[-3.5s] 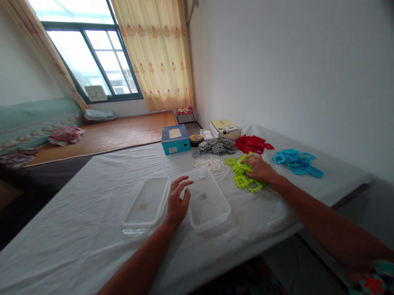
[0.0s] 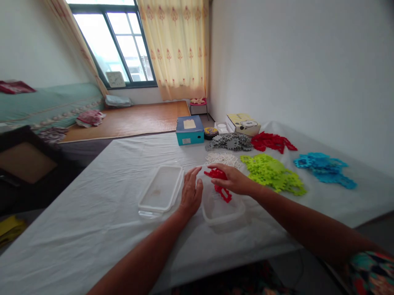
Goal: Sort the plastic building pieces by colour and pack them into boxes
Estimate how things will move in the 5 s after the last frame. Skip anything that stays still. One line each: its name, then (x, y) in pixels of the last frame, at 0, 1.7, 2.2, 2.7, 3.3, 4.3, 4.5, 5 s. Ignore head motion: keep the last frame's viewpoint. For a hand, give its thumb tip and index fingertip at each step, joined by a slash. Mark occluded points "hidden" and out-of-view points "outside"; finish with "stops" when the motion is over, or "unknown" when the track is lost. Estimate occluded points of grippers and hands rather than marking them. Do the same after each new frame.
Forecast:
handful of red building pieces: (220, 183) (217, 196) (217, 196) (217, 196) (217, 196) hidden hidden hidden
handful of red building pieces: (266, 141) (263, 143) (266, 144) (264, 144) (265, 146) (213, 186) stops
left hand: (199, 181)/(201, 169) (200, 181)/(205, 172) (200, 181)/(206, 173) (200, 181)/(207, 174) (200, 182)/(207, 175) (199, 181)/(204, 172) (197, 179)/(202, 171) (196, 182)/(201, 174)
right hand: (211, 184)/(205, 169) (260, 150)/(256, 139) (262, 150)/(259, 139) (259, 150)/(257, 141) (263, 145)/(258, 141) (223, 188)/(213, 183) (242, 193)/(233, 187) (275, 135)/(284, 130)

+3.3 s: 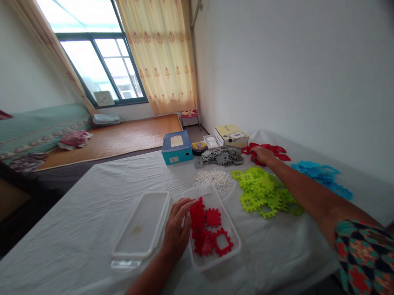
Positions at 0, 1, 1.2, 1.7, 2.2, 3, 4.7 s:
handful of red building pieces: (258, 157) (206, 213) stops
handful of red building pieces: hidden (271, 154) (271, 154) (271, 154) (267, 155) (265, 156) (279, 157)
left hand: (188, 214)/(196, 204) (185, 215)/(191, 201) (183, 212)/(189, 200) (183, 214)/(189, 202) (181, 213)/(187, 203) (185, 213)/(193, 204) (189, 215)/(198, 206)
right hand: (255, 157)/(250, 153) (213, 222)/(201, 216) (235, 229)/(224, 220) (266, 146)/(274, 139) (261, 152)/(263, 146) (261, 151)/(261, 146) (273, 158)/(272, 151)

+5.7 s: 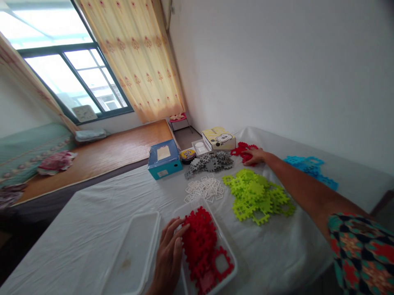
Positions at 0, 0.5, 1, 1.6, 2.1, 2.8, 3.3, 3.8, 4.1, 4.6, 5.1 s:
handful of red building pieces: (249, 156) (251, 155) (251, 156) (254, 158) (256, 159) (244, 155) (202, 233) (202, 252) (202, 252) hidden hidden
left hand: (178, 241)/(188, 228) (178, 241)/(188, 227) (178, 240)/(188, 227) (179, 240)/(188, 227) (179, 240)/(189, 228) (181, 242)/(190, 228) (179, 242)/(184, 223) (178, 240)/(186, 224) (181, 242)/(192, 233) (171, 239)/(181, 227) (170, 235)/(178, 223)
right hand: (244, 166)/(243, 153) (249, 165)/(244, 150) (249, 164)/(246, 150) (250, 165)/(249, 153) (251, 165)/(247, 157) (237, 159)/(234, 152) (195, 230)/(183, 219) (201, 222)/(192, 209) (207, 224)/(201, 225) (228, 182)/(221, 177) (234, 154)/(239, 141)

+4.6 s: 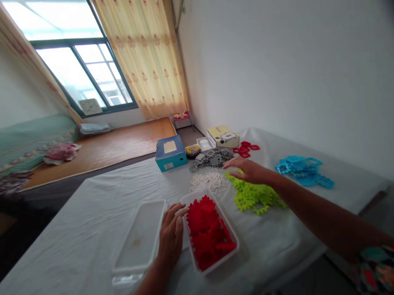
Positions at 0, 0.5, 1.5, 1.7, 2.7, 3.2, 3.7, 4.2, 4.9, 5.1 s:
few red building pieces: (245, 147) (242, 145) (244, 150) (245, 151) (251, 145) (197, 220) (204, 214) hidden hidden hidden
left hand: (179, 220)/(188, 211) (177, 218)/(184, 209) (177, 217)/(185, 209) (177, 217)/(185, 209) (179, 216)/(187, 208) (181, 218)/(184, 204) (194, 230)/(202, 216) (183, 219)/(188, 206) (181, 223)/(189, 210) (181, 222)/(189, 209)
right hand: (231, 174)/(225, 169) (236, 151)/(242, 141) (244, 158)/(240, 150) (245, 158)/(241, 152) (252, 148)/(247, 143) (196, 221)/(182, 206) (213, 230)/(211, 232) (249, 161)/(242, 151) (256, 165)/(248, 152) (252, 160)/(247, 150)

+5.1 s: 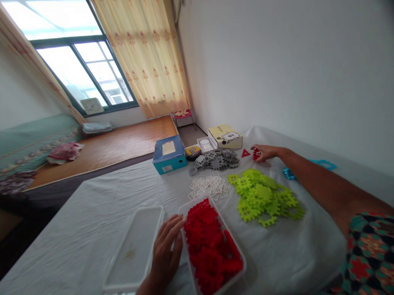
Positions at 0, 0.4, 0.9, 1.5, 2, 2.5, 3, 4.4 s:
clear plastic box: (212, 246) (212, 246) (212, 246) (212, 246) (212, 246) (212, 246) (213, 245) (201, 264)
clear plastic lid: (135, 248) (135, 248) (135, 248) (135, 248) (135, 248) (135, 248) (135, 248) (139, 266)
few red building pieces: (257, 154) (246, 150) (240, 154) (229, 161) (197, 224) hidden hidden hidden
left hand: (178, 235)/(186, 221) (178, 232)/(185, 219) (182, 235)/(189, 221) (202, 271)/(210, 257) (173, 233)/(178, 218) (185, 247)/(189, 237) (193, 252)/(190, 230) (123, 250)/(124, 217)
right hand: (257, 162)/(251, 151) (243, 154)/(246, 152) unknown

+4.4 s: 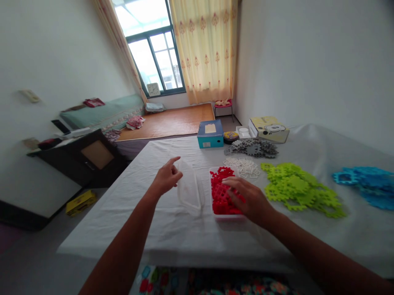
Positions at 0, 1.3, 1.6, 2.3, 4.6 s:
clear plastic box: (229, 195) (228, 195) (229, 191) (242, 178) (347, 146)
clear plastic lid: (188, 187) (227, 189) (227, 185) (240, 173) (351, 137)
left hand: (180, 175)/(181, 159) (215, 186)/(213, 180) (216, 185)/(207, 176) (230, 173)/(226, 169) (215, 171)/(218, 169)
right hand: (230, 194)/(223, 183) (245, 198)/(240, 191) unknown

